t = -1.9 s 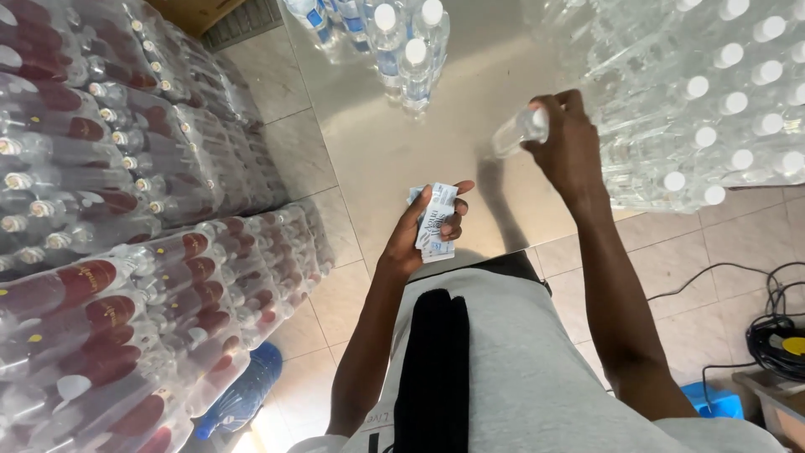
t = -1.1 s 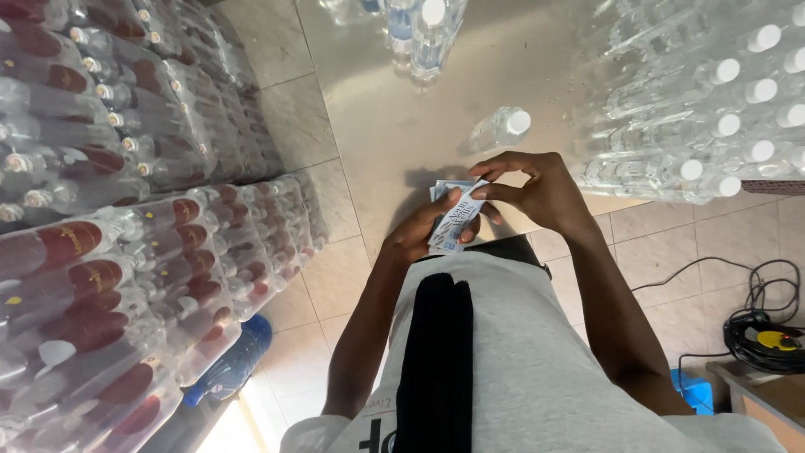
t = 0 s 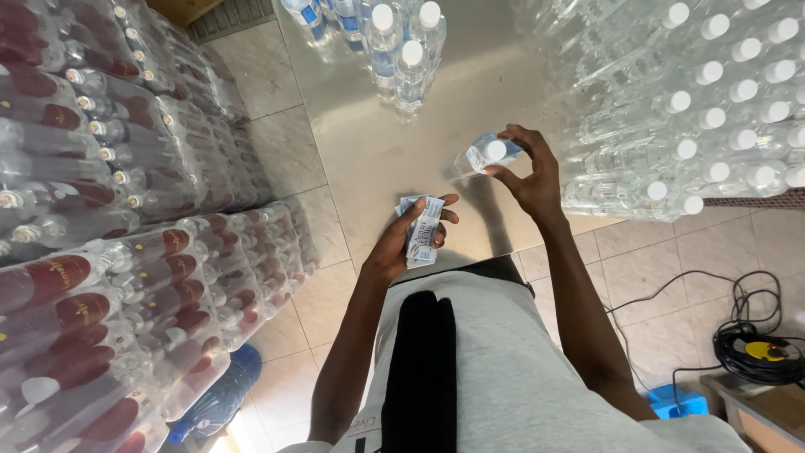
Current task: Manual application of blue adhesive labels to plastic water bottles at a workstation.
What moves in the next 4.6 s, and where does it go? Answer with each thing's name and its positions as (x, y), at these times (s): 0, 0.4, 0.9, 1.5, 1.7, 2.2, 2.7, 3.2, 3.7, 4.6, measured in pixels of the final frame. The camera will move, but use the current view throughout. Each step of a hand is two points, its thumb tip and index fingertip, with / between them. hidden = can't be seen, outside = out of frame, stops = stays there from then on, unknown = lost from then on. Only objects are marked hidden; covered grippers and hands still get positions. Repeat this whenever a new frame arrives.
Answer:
stack of blue and white labels: (421, 229) (411, 235) (394, 237) (384, 227) (377, 223) (350, 233) (356, 225) (391, 207) (423, 225) (406, 208)
clear water bottle with white cap: (482, 157) (477, 153) (453, 106) (391, 67) (371, 68) (343, 65) stops
clear water bottle with white cap: hidden hidden hidden hidden hidden hidden outside (492, 107) (475, 155) (475, 155)
blue and white bottle label: (489, 152) (465, 159) (447, 113) (390, 78) (372, 79) (348, 76) stops
blue and white bottle label: hidden hidden hidden hidden hidden hidden hidden hidden (432, 220) (486, 154)
left hand: (422, 200)/(453, 198) (410, 205)/(440, 201) (387, 209)/(419, 200) (374, 197)/(403, 190) (364, 194)/(394, 186) (329, 205)/(358, 190) (334, 198)/(371, 189) (380, 178)/(414, 168) (421, 189)/(451, 212) (403, 182)/(432, 180)
right hand: (484, 171)/(509, 129) (468, 176)/(486, 141) (438, 131)/(459, 97) (368, 102)/(415, 39) (342, 101)/(405, 46) (326, 100)/(387, 69) outside (474, 123)/(490, 72) (436, 221)/(436, 185) (502, 149)/(496, 134)

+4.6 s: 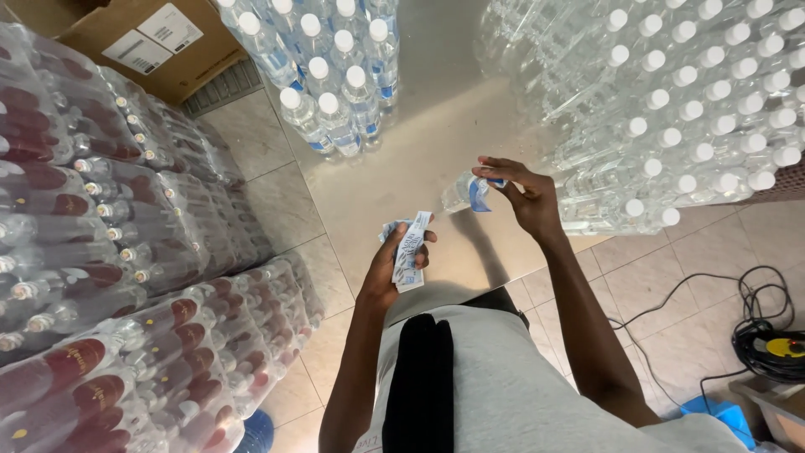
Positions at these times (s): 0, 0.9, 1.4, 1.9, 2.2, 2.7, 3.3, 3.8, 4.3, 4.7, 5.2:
stack of blue and white labels: (409, 249) (398, 249) (391, 248) (394, 248) (393, 250) (382, 251) (366, 251) (372, 235) (403, 251) (412, 264) (408, 253)
clear water bottle with white cap: (467, 194) (465, 189) (462, 186) (459, 185) (458, 184) (464, 178) (371, 134) stops
blue and white bottle label: (478, 193) (473, 187) (470, 183) (468, 181) (470, 179) (454, 182) (372, 143) stops
blue and white bottle label: hidden hidden hidden hidden hidden hidden hidden hidden hidden (415, 258) (452, 219)
left hand: (404, 225)/(430, 220) (392, 224)/(418, 217) (384, 227)/(409, 217) (385, 225)/(410, 216) (384, 227)/(410, 218) (370, 229)/(397, 220) (355, 228)/(380, 217) (356, 215)/(385, 202) (394, 227)/(428, 223) (408, 243)/(436, 253) (405, 232)/(436, 224)
right hand: (491, 185)/(484, 172) (462, 208)/(492, 172) (467, 205)/(492, 164) (476, 199)/(482, 197) (459, 198)/(490, 170) (441, 198)/(461, 167) (403, 149)/(418, 96) (539, 102)/(578, 46) (434, 210)/(440, 160) (429, 249)/(419, 218) (466, 197)/(463, 189)

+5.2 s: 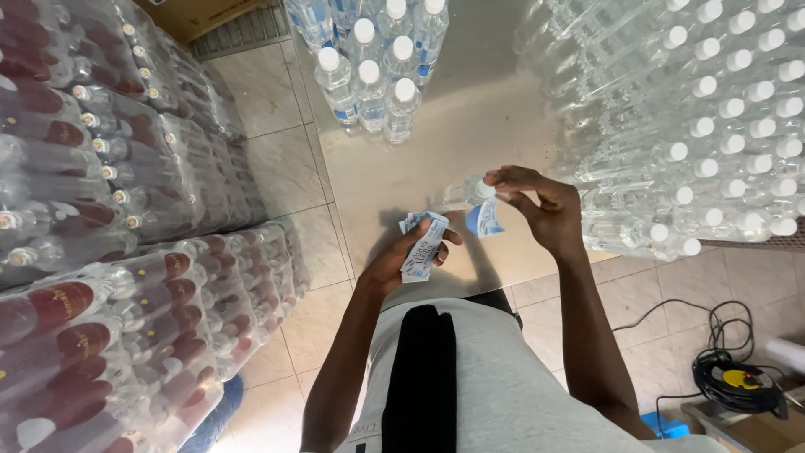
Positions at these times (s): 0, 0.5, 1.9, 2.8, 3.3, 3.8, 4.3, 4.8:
stack of blue and white labels: (424, 244) (409, 241) (385, 246) (406, 231) (432, 244) (451, 253) (436, 248) (406, 241)
clear water bottle with white cap: (468, 194) (468, 194) (447, 112) (435, 82) stops
clear water bottle with white cap: hidden hidden hidden (558, 111) (471, 192) stops
blue and white bottle label: (484, 218) (483, 186) (442, 122) (428, 99) stops
blue and white bottle label: hidden hidden hidden hidden hidden (464, 246) (481, 233) (475, 194)
left hand: (426, 222)/(455, 218) (412, 216)/(438, 210) (382, 220)/(408, 212) (406, 203)/(433, 197) (433, 213)/(467, 210) (463, 224)/(486, 234) (437, 218)/(464, 238) (405, 214)/(429, 209)
right hand: (496, 196)/(495, 188) (505, 195)/(508, 179) (429, 136)/(453, 108) (538, 118)/(586, 64) (455, 210)/(486, 150) (465, 249)/(468, 217) (492, 221)/(487, 206) (489, 207)/(489, 179)

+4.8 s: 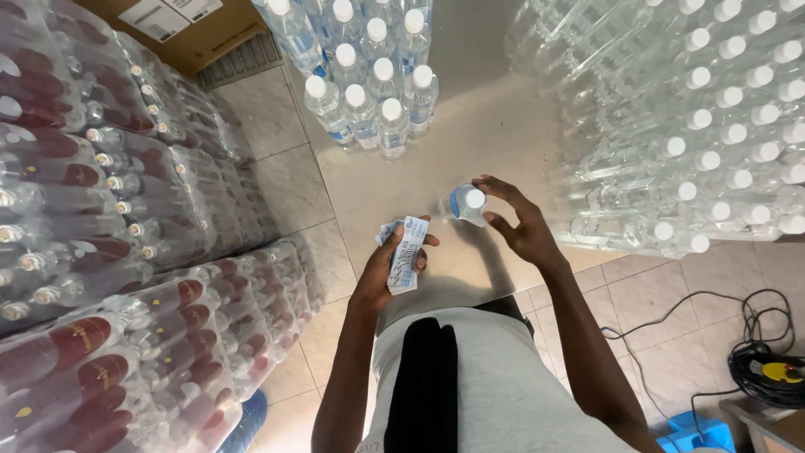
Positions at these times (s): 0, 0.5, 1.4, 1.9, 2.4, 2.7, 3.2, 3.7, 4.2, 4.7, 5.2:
stack of blue and white labels: (405, 253) (398, 253) (391, 260) (426, 252) (439, 259) (452, 269) (434, 254) (418, 259) (411, 259) (408, 261) (390, 256)
clear water bottle with white cap: (462, 204) (458, 199) (423, 135) stops
clear water bottle with white cap: hidden hidden hidden (539, 186) (471, 214) (471, 214) (471, 214) (471, 214) (473, 209) (472, 205) (423, 194)
blue and white bottle label: (467, 204) (446, 200) (420, 144) stops
blue and white bottle label: hidden hidden hidden hidden hidden (460, 263) (483, 223) (481, 209) (482, 205) (462, 207) (415, 198)
left hand: (401, 227)/(427, 220) (389, 228)/(416, 220) (380, 234)/(408, 225) (419, 226)/(448, 218) (436, 233)/(473, 224) (461, 242)/(489, 255) (434, 226)/(467, 222) (414, 231)/(443, 225) (407, 231)/(435, 225) (403, 235)/(431, 228) (383, 229)/(405, 223)
right hand: (483, 214)/(481, 187) (450, 216)/(468, 179) (593, 153)/(641, 116) (549, 194)/(566, 165) (484, 226)/(487, 180) (468, 261)/(465, 223) (498, 215)/(498, 208) (478, 240)/(491, 192) (471, 232)/(499, 181) (450, 224)/(477, 183) (405, 212)/(414, 190)

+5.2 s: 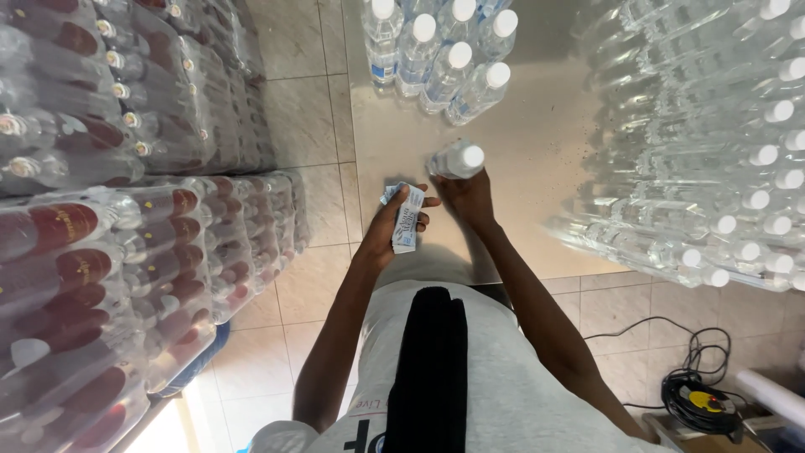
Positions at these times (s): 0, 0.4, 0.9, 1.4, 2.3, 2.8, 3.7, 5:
stack of blue and white labels: (405, 216) (404, 176) (392, 153) (417, 210) (452, 240) (465, 259) (428, 230) (406, 225)
clear water bottle with white cap: (454, 161) (420, 125) (402, 97) stops
clear water bottle with white cap: hidden hidden hidden (667, 57) (496, 201) (496, 201) (496, 201) (491, 193)
blue and white bottle label: (444, 164) (418, 132) (403, 105) stops
blue and white bottle label: hidden hidden hidden hidden hidden (477, 254) (521, 208) (476, 191)
left hand: (407, 187)/(427, 187) (392, 146)/(403, 141) (377, 123)/(392, 122) (413, 183)/(432, 175) (460, 219)/(495, 215) (480, 232)/(495, 262) (436, 206)/(462, 197) (408, 201)/(433, 193)
right hand: (432, 175)/(448, 155) (440, 170)/(461, 135) (665, 77)/(733, 47) (656, 52)/(705, 30) (502, 242)/(527, 203) (492, 250)/(500, 237) (528, 195)/(530, 188) (474, 213)/(497, 184)

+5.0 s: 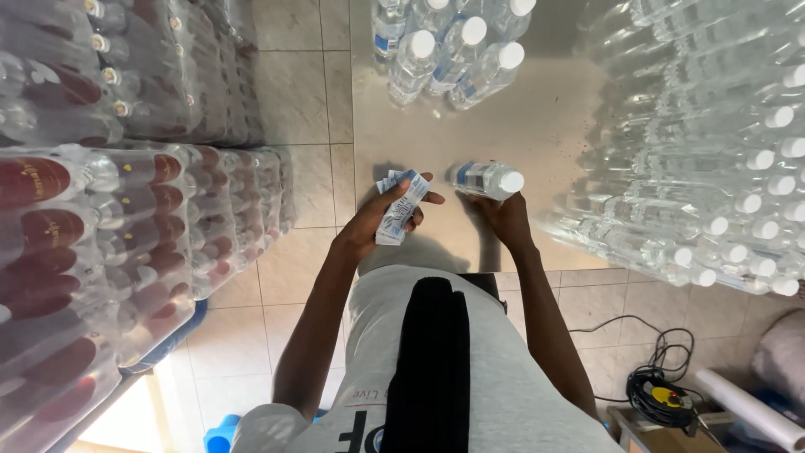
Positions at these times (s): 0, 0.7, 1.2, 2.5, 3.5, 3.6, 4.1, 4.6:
stack of blue and white labels: (400, 206) (382, 198) (418, 219) (504, 302) (488, 291) (478, 282) (456, 276) (429, 278)
clear water bottle with white cap: (487, 180) (437, 101) stops
clear water bottle with white cap: hidden hidden (616, 245) (520, 220) (520, 220) (520, 220) (520, 215) (502, 189)
blue and white bottle label: (472, 177) (433, 109) stops
blue and white bottle label: hidden hidden hidden hidden (554, 257) (549, 240) (535, 218) (492, 199)
left hand: (404, 181)/(430, 175) (385, 171)/(410, 165) (425, 194)/(448, 192) (510, 282)/(531, 265) (496, 271)/(509, 254) (485, 264)/(498, 243) (461, 259)/(474, 239) (431, 260)/(448, 244)
right hand: (468, 199)/(493, 172) (432, 141)/(459, 105) (585, 237)/(626, 260) (533, 237)/(544, 220) (577, 254)/(578, 244) (572, 233)/(574, 224) (533, 243)/(549, 201) (488, 217)/(517, 181)

